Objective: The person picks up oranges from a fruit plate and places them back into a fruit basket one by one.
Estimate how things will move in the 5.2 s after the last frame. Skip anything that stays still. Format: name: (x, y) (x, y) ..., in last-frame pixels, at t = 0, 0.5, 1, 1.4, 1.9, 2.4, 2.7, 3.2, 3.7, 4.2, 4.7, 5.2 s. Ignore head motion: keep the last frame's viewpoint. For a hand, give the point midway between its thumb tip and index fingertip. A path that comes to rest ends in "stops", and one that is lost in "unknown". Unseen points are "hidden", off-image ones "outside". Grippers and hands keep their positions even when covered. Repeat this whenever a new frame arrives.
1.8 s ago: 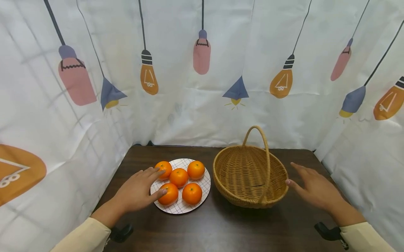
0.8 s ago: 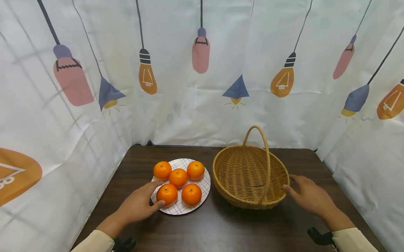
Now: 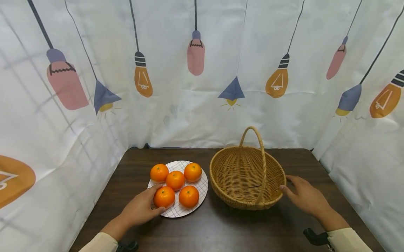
orange: (164, 197) (164, 197) (165, 190) (171, 186) (179, 181) (188, 180) (193, 178) (204, 175) (211, 175) (216, 175) (220, 176) (224, 177)
left hand: (156, 199) (157, 198) (157, 191) (164, 187) (170, 182) (180, 180) (185, 178) (195, 174) (202, 173) (207, 171) (212, 172) (215, 172)

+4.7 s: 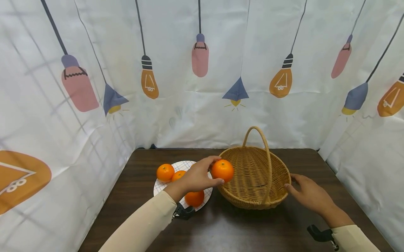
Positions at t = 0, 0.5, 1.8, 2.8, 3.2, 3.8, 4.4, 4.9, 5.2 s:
orange: (222, 172) (225, 172) (246, 182) stops
left hand: (216, 171) (219, 171) (195, 180) (185, 191) (184, 194) (186, 197) stops

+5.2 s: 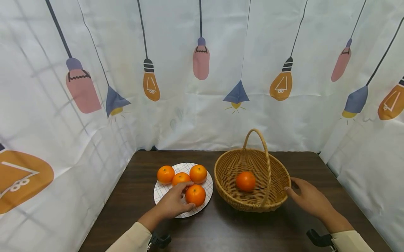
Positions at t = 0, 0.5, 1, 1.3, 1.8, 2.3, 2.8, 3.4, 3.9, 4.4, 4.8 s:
orange: (196, 195) (197, 186) (199, 179) (201, 177) (206, 174) (210, 172) (215, 172) (218, 172) (224, 178) (248, 191) (248, 191)
left hand: (188, 196) (189, 188) (192, 181) (194, 178) (199, 174) (204, 172) (210, 170) (215, 171) (215, 171) (209, 175) (195, 176)

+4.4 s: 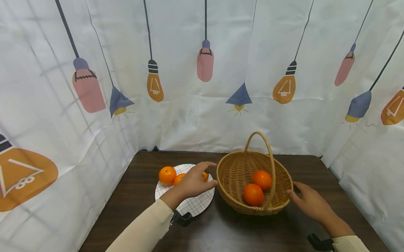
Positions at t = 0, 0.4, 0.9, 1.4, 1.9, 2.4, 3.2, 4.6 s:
left hand: (211, 176) (197, 177) (184, 180) (175, 182) (171, 185) (164, 180) (157, 176) (158, 177)

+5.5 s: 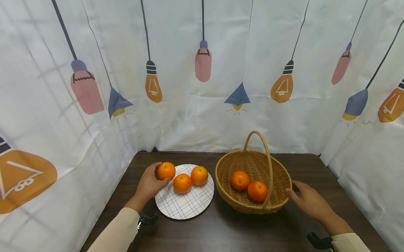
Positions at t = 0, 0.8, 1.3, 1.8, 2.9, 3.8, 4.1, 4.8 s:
orange: (166, 172) (185, 168) (192, 170) (202, 171) (219, 172) (228, 175) (229, 177) (242, 193)
left hand: (157, 173) (177, 171) (184, 171) (194, 173) (211, 172) (221, 176) (222, 178) (214, 178)

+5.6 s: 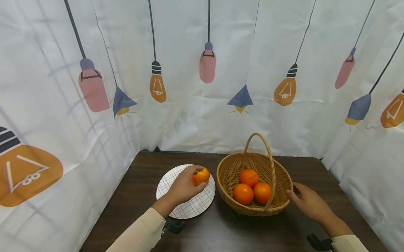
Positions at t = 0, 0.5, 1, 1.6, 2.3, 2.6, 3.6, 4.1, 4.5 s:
orange: (184, 182) (184, 182) (184, 182) (184, 182) (183, 183) (183, 183) (183, 183) (190, 178) (193, 178)
left hand: (198, 178) (186, 179) (176, 180) (173, 182) (175, 184) (175, 184) (175, 184) (182, 180) (185, 178)

